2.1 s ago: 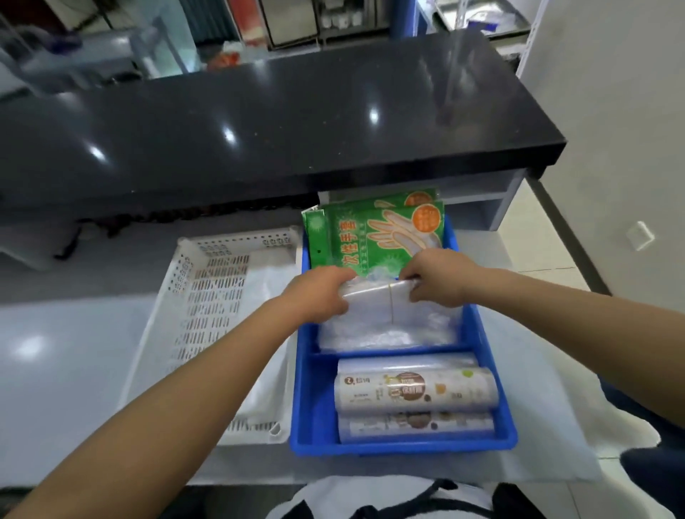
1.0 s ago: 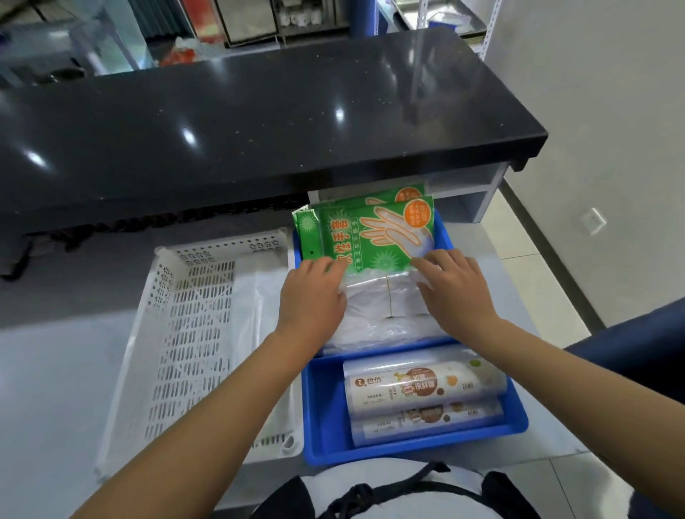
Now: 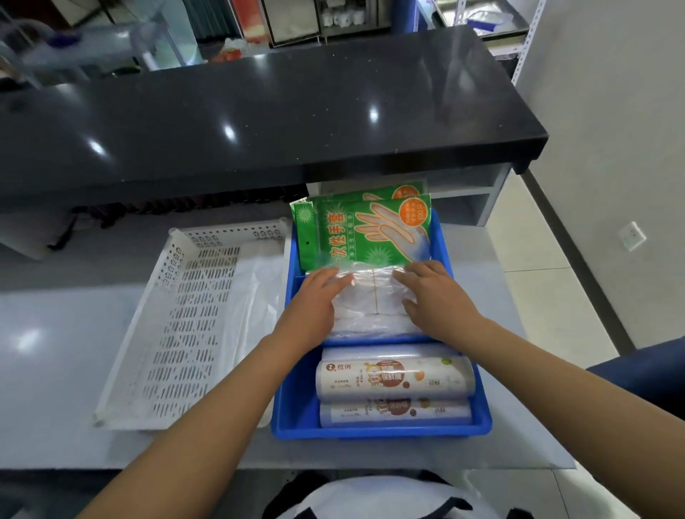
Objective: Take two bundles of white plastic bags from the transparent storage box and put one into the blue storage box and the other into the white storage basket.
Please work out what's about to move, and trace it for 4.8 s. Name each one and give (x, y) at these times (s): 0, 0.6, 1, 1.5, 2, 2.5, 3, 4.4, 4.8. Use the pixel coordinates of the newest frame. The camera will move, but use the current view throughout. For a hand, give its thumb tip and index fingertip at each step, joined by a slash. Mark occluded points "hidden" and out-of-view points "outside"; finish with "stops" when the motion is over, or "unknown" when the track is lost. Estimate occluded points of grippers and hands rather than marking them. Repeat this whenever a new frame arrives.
left hand: (320, 301)/(348, 271) (334, 310)/(329, 260) (193, 516)/(150, 438) outside outside outside outside outside outside
right hand: (406, 299)/(396, 273) (405, 318)/(407, 271) (233, 508)/(249, 422) outside outside outside outside outside outside

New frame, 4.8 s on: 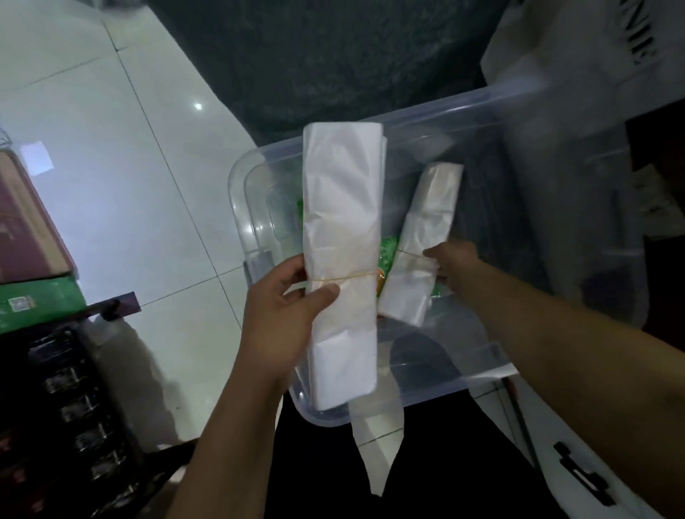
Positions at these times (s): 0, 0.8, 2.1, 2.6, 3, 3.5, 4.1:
thick white plastic bag bundle: (344, 270) outside outside outside outside outside hidden
thin white plastic bag bundle: (423, 246) outside outside outside outside outside outside
right hand: (420, 256)/(428, 250) outside unknown

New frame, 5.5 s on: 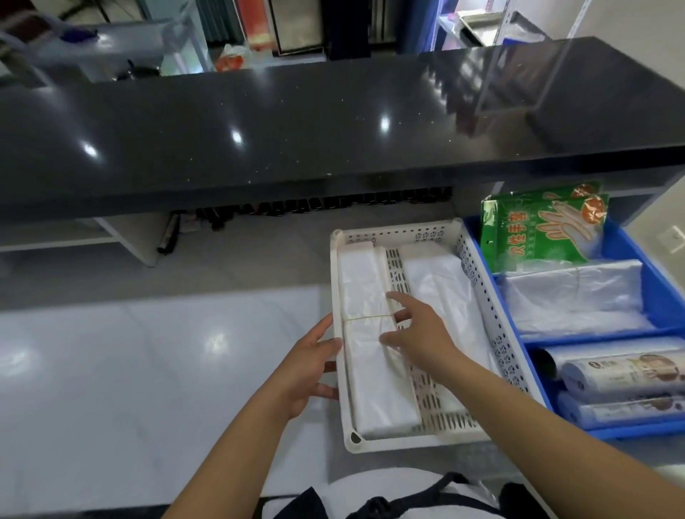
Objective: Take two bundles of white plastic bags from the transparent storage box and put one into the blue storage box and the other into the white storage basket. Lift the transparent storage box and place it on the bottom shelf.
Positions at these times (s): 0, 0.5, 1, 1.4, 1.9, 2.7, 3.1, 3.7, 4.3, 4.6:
left hand: (344, 337)/(349, 314) (343, 338)/(342, 316) (333, 355)/(322, 325) outside outside outside outside outside outside outside
right hand: (382, 336)/(386, 293) (377, 334)/(371, 303) (352, 357)/(351, 304) outside outside outside outside outside outside outside

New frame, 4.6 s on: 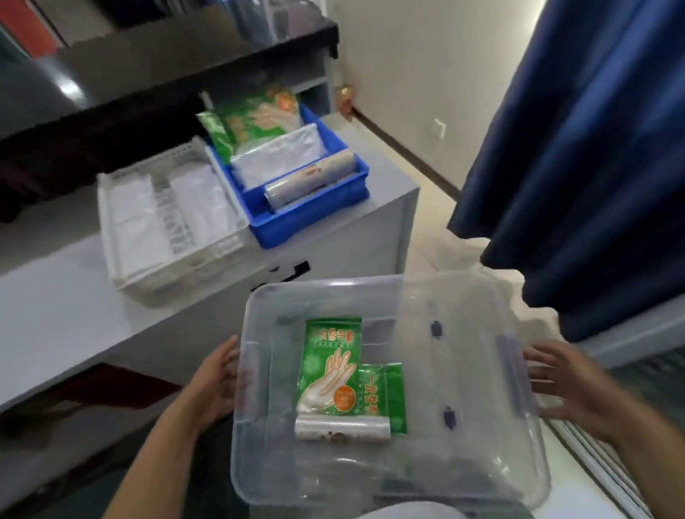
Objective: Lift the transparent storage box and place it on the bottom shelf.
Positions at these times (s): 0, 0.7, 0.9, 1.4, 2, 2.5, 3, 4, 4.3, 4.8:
transparent storage box: (385, 391) (534, 336) (539, 307) (540, 201) (465, 123) (424, 90) (378, 62) (243, 38) (214, 35) (182, 27)
left hand: (242, 340)/(260, 358) (464, 222)/(457, 235) (494, 191)/(481, 205) (491, 128)/(480, 136) (402, 89)/(399, 96) (364, 76)/(361, 87) (327, 58)/(328, 58) (200, 37)/(201, 43) (171, 29)/(172, 32) (138, 21)/(140, 29)
right hand: (530, 348)/(511, 360) outside outside outside/(673, 232) (548, 84)/(540, 94) (474, 35)/(474, 48) (406, 16)/(406, 21) outside outside outside

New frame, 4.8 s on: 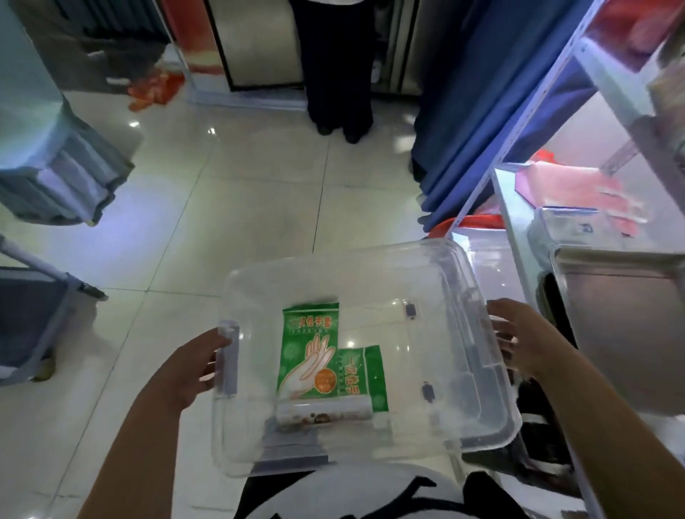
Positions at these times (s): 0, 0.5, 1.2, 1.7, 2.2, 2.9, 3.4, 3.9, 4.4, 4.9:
transparent storage box: (362, 358) (389, 242) (407, 230) (389, 284) (399, 291) stops
transparent box lid: hidden hidden (497, 283) (497, 283) (497, 283) (497, 283) (451, 273) (441, 252) (402, 286) (396, 281)
left hand: (233, 335)/(236, 335) (320, 173)/(326, 174) (392, 169)/(405, 170) (398, 232)/(406, 235) (406, 241)/(414, 243) (452, 264)/(473, 257) (418, 231)/(424, 231) (435, 192)/(442, 181) (432, 235)/(446, 232) (391, 245)/(401, 240)
right hand: (482, 306)/(477, 312) (505, 253)/(498, 255) (469, 272)/(460, 269) (407, 329)/(405, 329) (413, 337)/(410, 339) (460, 307)/(491, 312) (435, 322)/(438, 317) (462, 305)/(475, 305) (446, 327)/(458, 334) (393, 334)/(404, 341)

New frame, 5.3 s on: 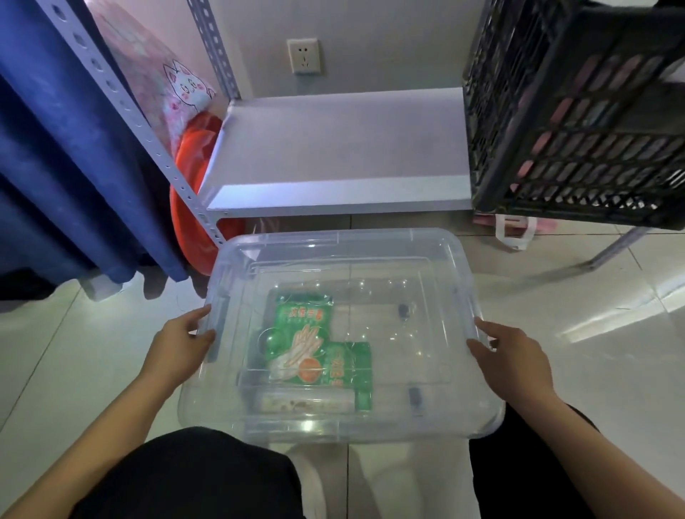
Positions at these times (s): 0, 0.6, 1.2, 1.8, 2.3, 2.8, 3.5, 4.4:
transparent storage box: (340, 348) (340, 348) (345, 344) (343, 345) (342, 355) (321, 192) (326, 132) (331, 88)
transparent box lid: (340, 332) (340, 329) (345, 328) (342, 324) (340, 296) (311, 111) (320, 78) (326, 25)
right hand: (469, 342)/(475, 321) (463, 321)/(473, 309) (462, 319)/(472, 319) (475, 398)/(473, 378) (522, 327)/(506, 314) (669, 124)/(617, 78) (482, 145)/(516, 68) (413, 109)/(440, 7)

